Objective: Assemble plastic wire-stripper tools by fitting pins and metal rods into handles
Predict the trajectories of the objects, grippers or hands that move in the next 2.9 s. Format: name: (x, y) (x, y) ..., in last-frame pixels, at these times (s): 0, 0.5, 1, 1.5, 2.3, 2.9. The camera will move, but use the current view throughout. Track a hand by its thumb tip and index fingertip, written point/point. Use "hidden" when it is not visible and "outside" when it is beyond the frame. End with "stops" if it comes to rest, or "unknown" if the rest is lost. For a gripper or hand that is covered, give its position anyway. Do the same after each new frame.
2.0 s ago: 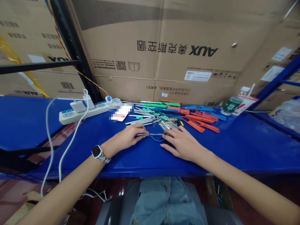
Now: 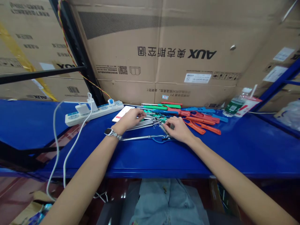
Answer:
left hand: (143, 117)/(145, 118) (142, 120)/(142, 120) (147, 118)/(147, 120) (154, 121)/(155, 123) (158, 117)/(158, 119) (160, 118)/(159, 121)
right hand: (163, 125)/(166, 129) (155, 120)/(158, 125) (163, 121)/(165, 125) (168, 121)/(166, 120) stops

